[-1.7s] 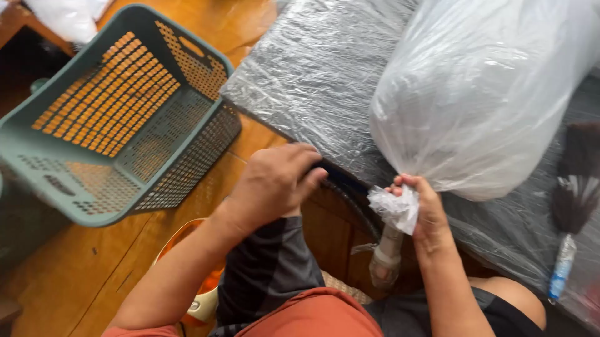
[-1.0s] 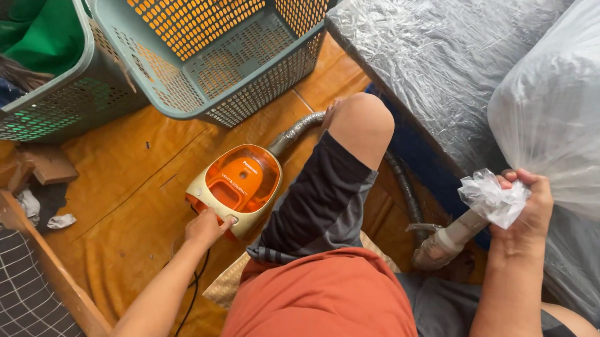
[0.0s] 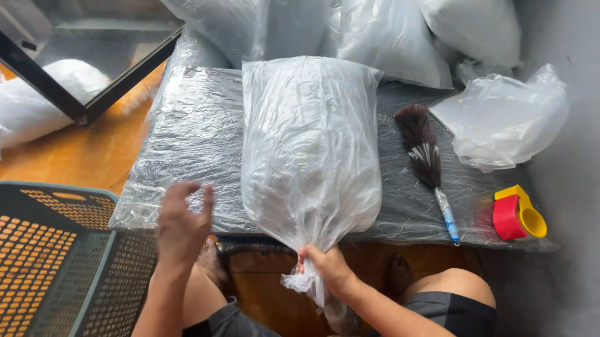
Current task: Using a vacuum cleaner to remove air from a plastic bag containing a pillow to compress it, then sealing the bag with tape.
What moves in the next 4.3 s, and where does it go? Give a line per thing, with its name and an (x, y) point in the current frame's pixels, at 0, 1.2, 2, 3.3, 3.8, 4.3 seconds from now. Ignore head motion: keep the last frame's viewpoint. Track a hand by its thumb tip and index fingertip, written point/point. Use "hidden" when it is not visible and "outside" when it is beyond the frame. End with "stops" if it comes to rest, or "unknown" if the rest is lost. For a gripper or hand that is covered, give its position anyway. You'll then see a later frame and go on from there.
left hand: (210, 190)/(202, 188) (307, 159)/(286, 134) (310, 161)/(289, 137) (312, 163)/(293, 143) stops

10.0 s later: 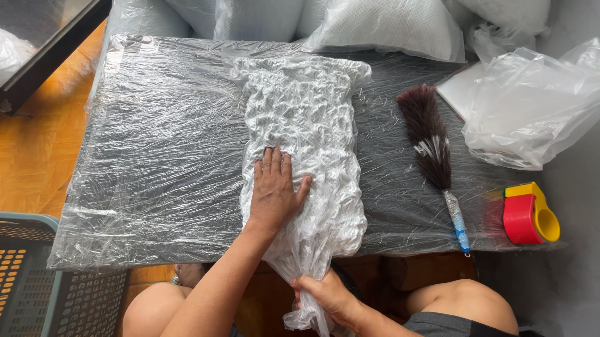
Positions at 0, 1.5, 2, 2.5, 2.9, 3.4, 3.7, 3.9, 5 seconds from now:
white pillow in clear plastic bag: (304, 159) (317, 169) (319, 170) (313, 168) (313, 166) (307, 153) (320, 172) (321, 179) (319, 183)
grey vacuum hose with nozzle: hidden (369, 293) (374, 294) (377, 294) (381, 291) (385, 290) (383, 291) (382, 292) (364, 285)
left hand: (310, 178)/(286, 154) (322, 98)/(310, 84) (319, 100)/(313, 81) (311, 79)/(306, 62) (322, 56)/(300, 83) (369, 33)/(306, 38) (358, 83)/(316, 80) (359, 106)/(324, 85) (346, 142)/(312, 107)
right hand: (293, 282)/(297, 283) (297, 293)/(301, 295) (300, 294)/(300, 284) (300, 293)/(301, 276) (301, 295)/(301, 287) (308, 297)/(308, 293) (310, 297)/(309, 293) (311, 297)/(310, 294) (307, 294)/(308, 286)

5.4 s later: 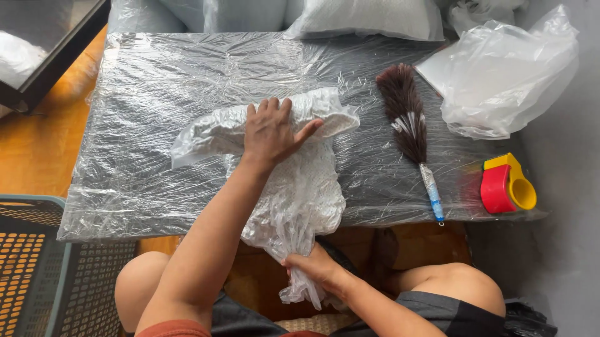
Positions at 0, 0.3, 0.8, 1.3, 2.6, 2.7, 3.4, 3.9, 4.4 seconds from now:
left hand: (320, 125)/(286, 115) (334, 106)/(296, 77) (318, 134)/(305, 100) (326, 133)/(307, 77) (296, 129)/(263, 97) (299, 137)/(265, 97) (304, 94)/(286, 93) (311, 163)/(283, 107) (312, 133)/(279, 115)

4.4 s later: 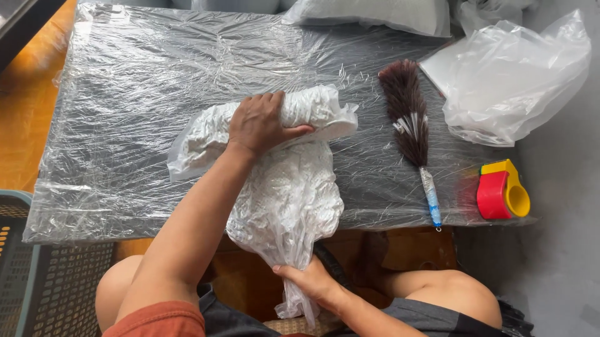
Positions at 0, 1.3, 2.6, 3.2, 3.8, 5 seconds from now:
white pillow in clear plastic bag: (284, 161) (287, 192) (291, 170) (287, 164) (292, 172) (309, 152)
grey vacuum hose with nozzle: (333, 264) (338, 330) (335, 317) (336, 319) (340, 317) (346, 308)
left hand: (313, 131)/(278, 110) (324, 247)/(305, 203) (305, 154)/(282, 107) (306, 142)/(277, 101) (297, 156)/(283, 113) (307, 117)/(305, 87)
right hand: (276, 267)/(280, 248) (275, 269)/(273, 249) (280, 265)/(288, 269) (284, 276)/(284, 259) (283, 268)/(291, 273) (296, 252)/(303, 259)

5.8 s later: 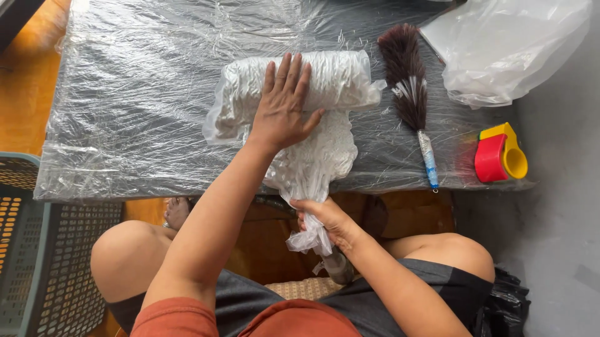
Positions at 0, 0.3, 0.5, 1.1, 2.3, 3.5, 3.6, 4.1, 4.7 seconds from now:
white pillow in clear plastic bag: (311, 112) (299, 113) (294, 112) (292, 118) (288, 115) (290, 105) (291, 109) (287, 109) (288, 104)
grey vacuum hose with nozzle: (337, 266) (337, 264) (335, 265) (319, 276) (300, 288) (279, 297) (251, 285) (231, 278) (288, 236)
left hand: (326, 112)/(309, 66) (279, 107)/(269, 66) (191, 131)/(186, 112) (319, 242)/(317, 228) (304, 253)/(290, 232) (301, 317)/(293, 312) (267, 292)/(259, 268) (227, 265)/(233, 267) (261, 219)/(271, 224)
right hand: (291, 201)/(298, 205) (294, 203)/(302, 205) (293, 204)/(301, 206) (287, 190)/(295, 203) (283, 165)/(270, 186) (287, 168)/(289, 179) (289, 169)/(295, 182) (299, 196)/(298, 196) (308, 194)/(321, 188)

